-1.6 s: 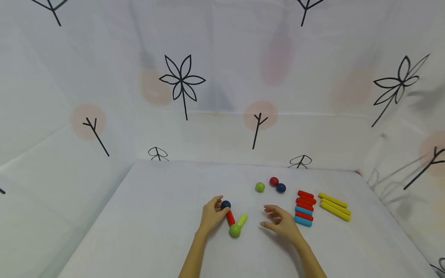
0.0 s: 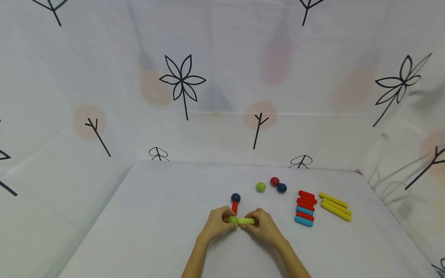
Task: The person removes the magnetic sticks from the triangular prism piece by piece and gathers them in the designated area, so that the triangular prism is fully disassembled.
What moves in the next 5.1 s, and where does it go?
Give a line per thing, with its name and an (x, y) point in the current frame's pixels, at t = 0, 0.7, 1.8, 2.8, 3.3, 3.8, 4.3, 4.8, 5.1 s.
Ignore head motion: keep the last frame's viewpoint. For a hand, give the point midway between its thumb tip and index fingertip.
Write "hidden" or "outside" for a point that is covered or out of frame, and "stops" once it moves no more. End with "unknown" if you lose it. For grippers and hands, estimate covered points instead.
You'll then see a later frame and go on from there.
light green magnetic stick: (246, 221) (248, 221) (287, 219) (304, 228) stops
dark blue magnetic ball: (236, 198) (234, 197) (234, 198) (234, 198) (235, 198) (239, 199) (253, 209) (256, 217) (255, 217)
red magnetic stick: (234, 208) (234, 208) (234, 209) (234, 209) (234, 209) (236, 209) (242, 215) stops
right hand: (250, 224) (250, 225) (291, 221) (311, 231) (313, 229) (310, 227) (273, 211) (257, 217) (257, 218)

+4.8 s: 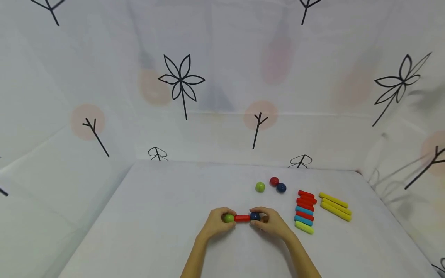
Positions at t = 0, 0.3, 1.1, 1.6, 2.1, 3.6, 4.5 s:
dark blue magnetic ball: (255, 217) (254, 217) (260, 214) (269, 196) (269, 192) (268, 196) (268, 196)
dark blue magnetic ball: (281, 188) (281, 188) (281, 188) (281, 188) (282, 187) (343, 196) (343, 196)
right hand: (257, 217) (256, 218) (263, 213) (275, 195) (275, 191) (249, 223) (255, 222)

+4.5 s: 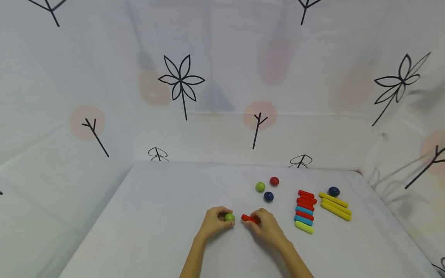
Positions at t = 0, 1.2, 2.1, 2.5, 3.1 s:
red magnetic stick: (250, 219) (300, 216) (302, 230) stops
green magnetic ball: (229, 218) (229, 218) (230, 218) (236, 211) (253, 198)
left hand: (240, 220) (239, 220) (240, 220) (246, 211) (262, 199)
right hand: (255, 222) (305, 217) (307, 232) stops

